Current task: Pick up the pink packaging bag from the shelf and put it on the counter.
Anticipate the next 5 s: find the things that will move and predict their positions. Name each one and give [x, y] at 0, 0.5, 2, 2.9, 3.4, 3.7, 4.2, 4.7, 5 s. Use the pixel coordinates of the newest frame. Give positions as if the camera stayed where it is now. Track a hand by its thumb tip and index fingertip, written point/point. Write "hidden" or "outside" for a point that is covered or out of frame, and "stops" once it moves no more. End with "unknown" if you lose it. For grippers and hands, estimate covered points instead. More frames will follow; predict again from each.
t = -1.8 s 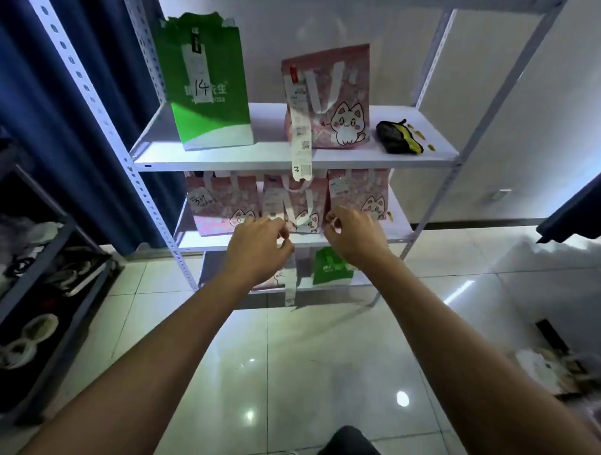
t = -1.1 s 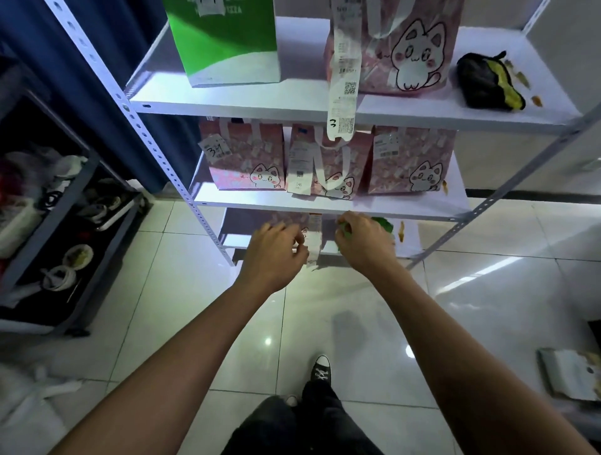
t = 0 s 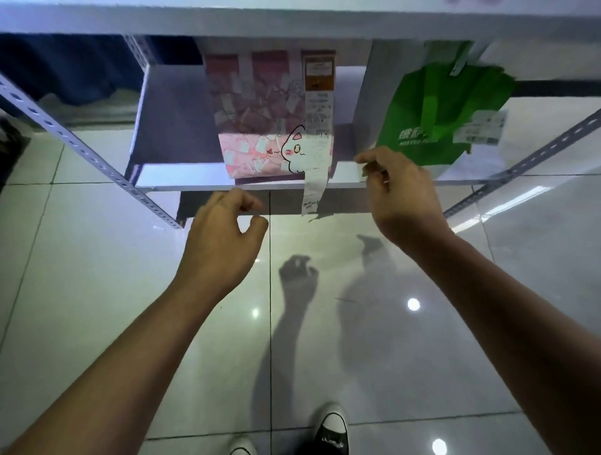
pink cat-print bag with long receipt: [269, 117] [269, 117] [277, 146] [342, 74] hidden hidden hidden hidden hidden
left hand: [255, 214]/[261, 206] [268, 212]/[267, 196] [244, 181]/[228, 153] [226, 213]/[202, 127] unknown
right hand: [377, 172]/[357, 163] [346, 184]/[337, 170] [322, 174]/[335, 149] [457, 220]/[494, 150] unknown

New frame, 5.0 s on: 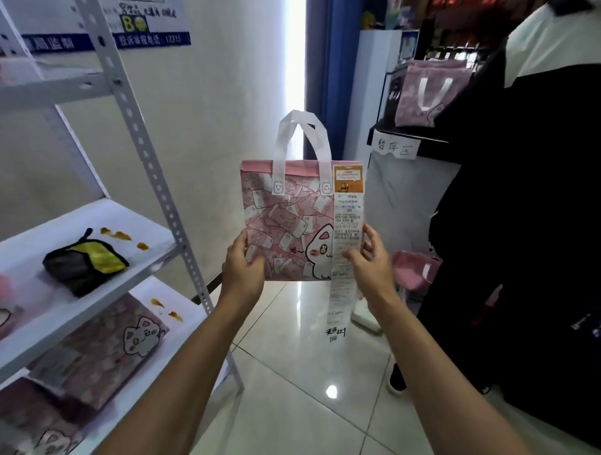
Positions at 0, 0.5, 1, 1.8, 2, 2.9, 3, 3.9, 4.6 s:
pink cat-print bag with long receipt: [302, 220] [305, 168] [334, 157] [368, 139] [367, 133] [369, 110] [372, 110] [412, 79] [419, 75]
left hand: [258, 248]/[253, 226] [276, 198]/[276, 182] [308, 183]/[310, 172] [335, 169]/[336, 155] [337, 163]/[338, 150] [350, 137]/[355, 124] [353, 136]/[356, 125] [386, 107]/[389, 93] [396, 101]/[396, 90]
right hand: [347, 251]/[360, 224] [345, 207]/[361, 188] [365, 198]/[381, 184] [387, 180]/[401, 167] [387, 174]/[401, 160] [392, 150]/[406, 138] [394, 149]/[410, 138] [430, 112]/[444, 102] [436, 101]/[445, 91]

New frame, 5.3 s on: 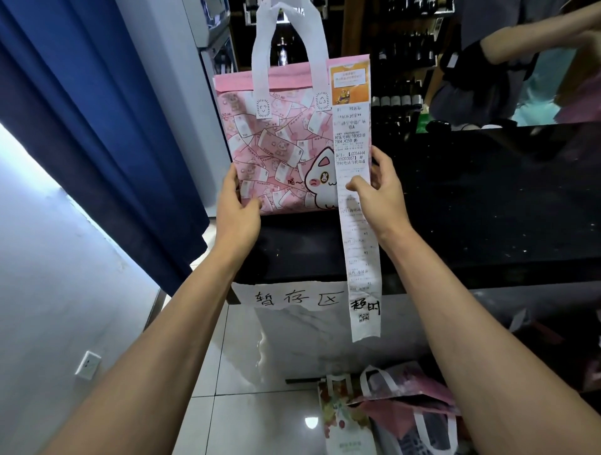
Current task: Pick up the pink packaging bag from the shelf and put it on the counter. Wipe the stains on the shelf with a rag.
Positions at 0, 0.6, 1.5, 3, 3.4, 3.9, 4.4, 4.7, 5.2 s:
pink cat-print bag with long receipt: [295, 138] [291, 139] [300, 132] [366, 167] [366, 167] hidden hidden hidden hidden
left hand: [257, 199]/[241, 162] [253, 205]/[231, 166] [256, 182]/[240, 155] outside/[260, 441] outside unknown
right hand: [352, 184]/[363, 152] [353, 184]/[367, 154] [354, 174]/[371, 150] [309, 387]/[289, 363] outside unknown

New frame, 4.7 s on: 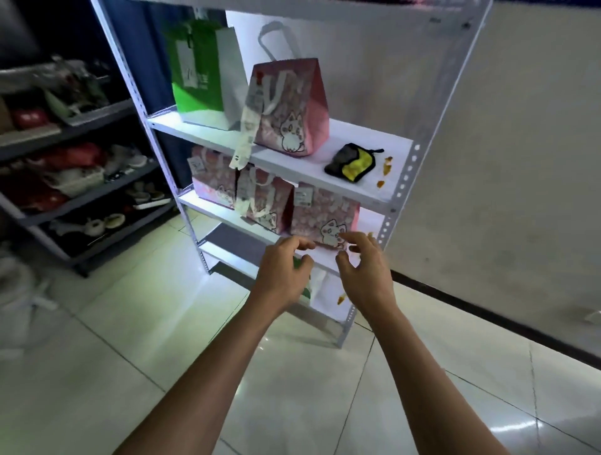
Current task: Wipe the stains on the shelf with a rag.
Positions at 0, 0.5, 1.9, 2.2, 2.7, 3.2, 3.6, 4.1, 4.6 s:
gray and yellow rag: [350, 162] [350, 162] [350, 162] [349, 158] [359, 166] [347, 172] [342, 173] [350, 152] [387, 158]
left hand: [308, 255]/[314, 247] [207, 235]/[213, 226] [297, 155]/[305, 153] [315, 161]/[322, 157] [314, 171]/[321, 167] [316, 173]/[322, 169] [317, 172]/[324, 168] [321, 147]/[331, 145] [350, 103]/[360, 102]
right hand: [341, 250]/[342, 233] [238, 228]/[238, 213] [319, 156]/[324, 148] [340, 150]/[352, 141] [335, 161]/[357, 149] [331, 172]/[350, 157] [332, 171]/[343, 157] [342, 150]/[353, 130] [371, 152]/[377, 130]

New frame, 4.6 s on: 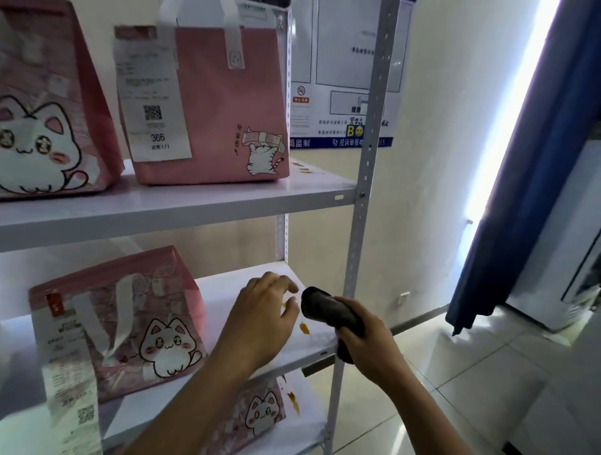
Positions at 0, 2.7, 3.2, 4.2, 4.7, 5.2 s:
gray and yellow rag: [332, 314] [307, 159] [331, 173] [306, 164] [336, 169] [299, 162]
left hand: [295, 292]/[298, 284] [318, 205]/[307, 189] stops
right hand: [336, 324]/[329, 301] [316, 169]/[297, 168] [340, 169]/[330, 176] [315, 163]/[303, 169] [343, 162]/[332, 171] [295, 156]/[296, 163]

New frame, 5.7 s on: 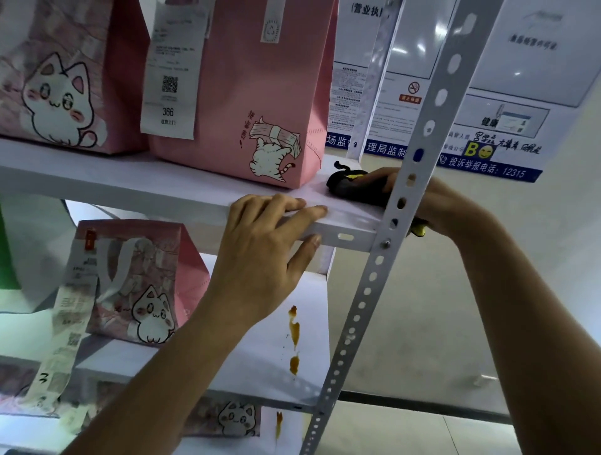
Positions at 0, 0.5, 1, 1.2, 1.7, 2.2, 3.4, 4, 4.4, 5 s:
gray and yellow rag: [366, 190] [420, 254] [405, 357] [380, 395] [269, 408] [294, 370] [304, 303] [277, 343] [286, 308] [303, 301]
left hand: [315, 235]/[314, 206] [301, 257]/[307, 211] [256, 360]/[268, 328] [249, 373]/[264, 345] [229, 386]/[246, 363] [231, 381]/[247, 369] stops
right hand: [372, 185]/[359, 194] [436, 236]/[410, 220] [430, 370]/[408, 338] [399, 416]/[382, 378] [276, 440]/[281, 398] [276, 377]/[297, 353] [292, 306]/[299, 292] [271, 347]/[279, 324] [268, 311]/[280, 296] [287, 302]/[299, 290]

